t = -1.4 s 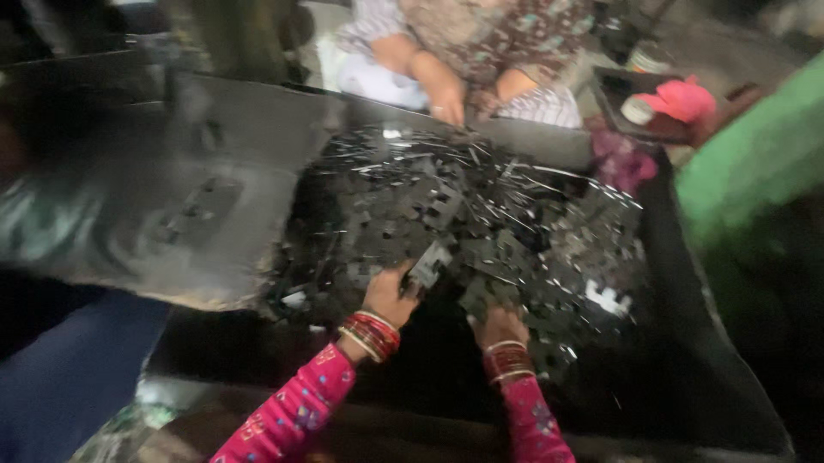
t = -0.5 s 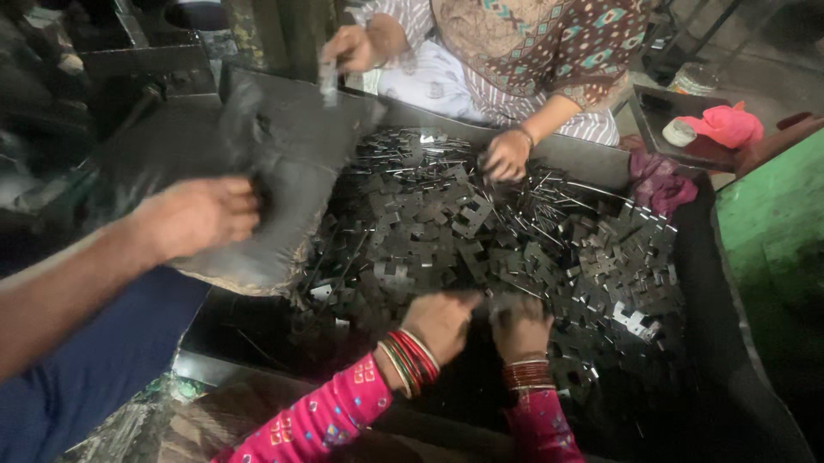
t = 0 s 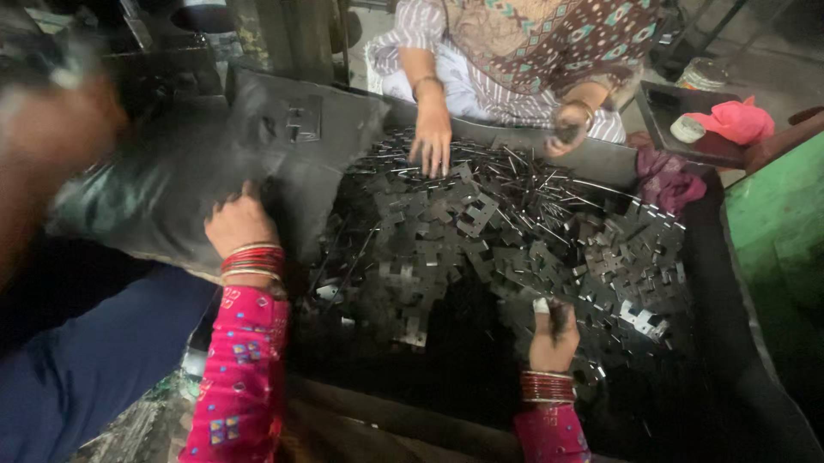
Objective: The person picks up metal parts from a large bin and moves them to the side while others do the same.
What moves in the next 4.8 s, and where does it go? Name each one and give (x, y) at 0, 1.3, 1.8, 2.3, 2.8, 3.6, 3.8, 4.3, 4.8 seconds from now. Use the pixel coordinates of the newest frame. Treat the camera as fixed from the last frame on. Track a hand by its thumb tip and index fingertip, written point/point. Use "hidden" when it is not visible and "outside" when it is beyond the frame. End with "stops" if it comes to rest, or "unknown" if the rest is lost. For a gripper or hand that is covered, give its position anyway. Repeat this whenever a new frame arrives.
steel butt hinge: hidden (424, 270) (485, 319) (465, 273) (277, 184) (262, 200) stops
steel butt hinge: hidden hidden hidden hidden hidden hidden (437, 302) (410, 245) (468, 282)
left hand: (255, 195)/(253, 189) (421, 261)/(416, 238) (485, 326)/(483, 303) (449, 284)/(452, 265) (274, 196)/(272, 175) (437, 316)/(443, 315) (428, 305)/(438, 301) (408, 227)/(413, 223) (456, 304)/(455, 278)
right hand: (540, 306)/(545, 301) (500, 292)/(514, 294) (503, 299)/(492, 303) (496, 324)/(511, 322) (547, 308)/(547, 308) (481, 298)/(491, 295) (463, 305)/(461, 295) (577, 299)/(579, 309) (496, 300)/(503, 304)

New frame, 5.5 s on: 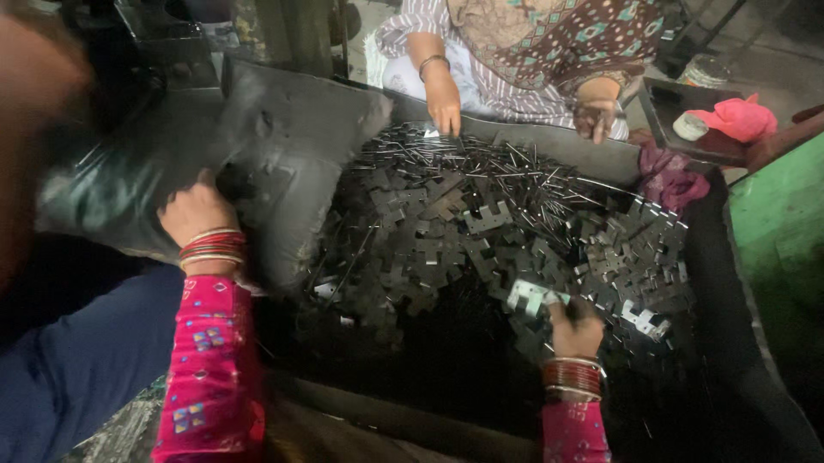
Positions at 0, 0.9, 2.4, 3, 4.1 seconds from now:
steel butt hinge: (238, 188) (260, 173) hidden hidden hidden
steel butt hinge: (536, 298) (519, 327) (324, 196) (251, 202) (251, 202)
steel butt hinge: hidden hidden hidden (399, 250) (429, 268)
notched steel hinge leaf: hidden hidden hidden (554, 328) (529, 333)
left hand: (212, 185)/(212, 172) (420, 296)/(421, 290) (330, 217)/(320, 223) (409, 284)/(412, 271) (414, 251)/(417, 251)
right hand: (553, 301)/(559, 296) (534, 303)/(516, 305) (520, 363)/(542, 355) (574, 332)/(573, 317) (537, 313)/(529, 307)

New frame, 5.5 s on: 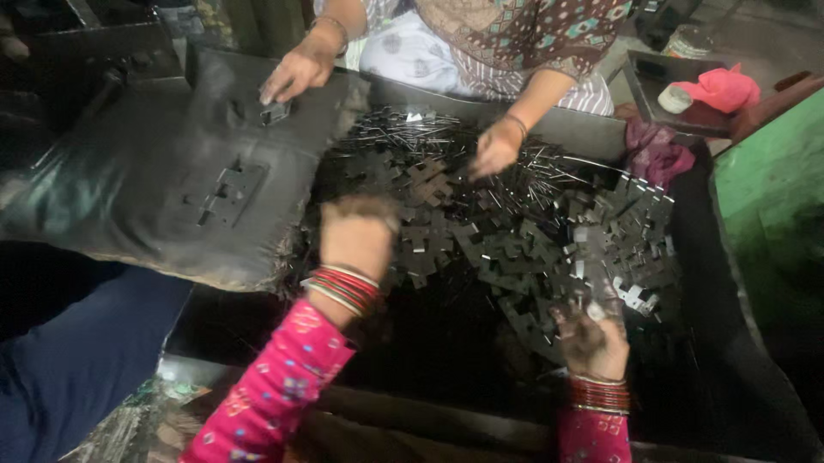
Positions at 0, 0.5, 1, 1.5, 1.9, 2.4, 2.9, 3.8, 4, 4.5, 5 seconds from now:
steel butt hinge: hidden (388, 233) (433, 268) (456, 270) (448, 270) (241, 182) (232, 191) hidden hidden hidden hidden
steel butt hinge: hidden hidden hidden hidden hidden hidden hidden (435, 251) (430, 251) (484, 313) (261, 167)
notched steel hinge leaf: (582, 322) (488, 310) (495, 309) (503, 308) hidden hidden hidden hidden hidden hidden hidden
notched steel hinge leaf: hidden hidden hidden hidden hidden (545, 301) (576, 314) (523, 302) (514, 300) hidden hidden
left hand: (377, 232)/(377, 235) (397, 266)/(396, 260) (427, 262)/(425, 249) (452, 267)/(449, 254) (449, 286)/(452, 260) (238, 178)/(236, 179) (404, 274)/(403, 273) (421, 244)/(428, 228) (424, 249)/(430, 233) (490, 329)/(479, 301) (271, 184)/(270, 179)
right hand: (597, 315)/(597, 288) (476, 317)/(479, 310) (473, 319)/(461, 298) (523, 298)/(509, 291) (496, 307)/(518, 313) (529, 297)/(532, 289) (587, 306)/(591, 284) (483, 320)/(479, 306) (497, 309)/(510, 307) (512, 298)/(496, 300) (519, 332)/(524, 314)

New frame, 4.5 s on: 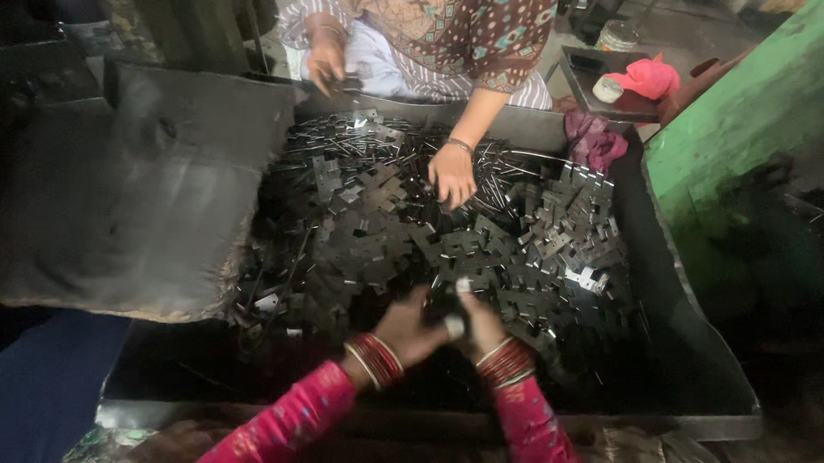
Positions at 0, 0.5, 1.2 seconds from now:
steel butt hinge: (440, 309) (187, 186) (142, 221)
left hand: (444, 324)/(432, 298) (198, 203)/(196, 197) (365, 284)/(365, 264)
right hand: (465, 290)/(450, 294) (477, 322)/(480, 304) (612, 286)/(571, 274)

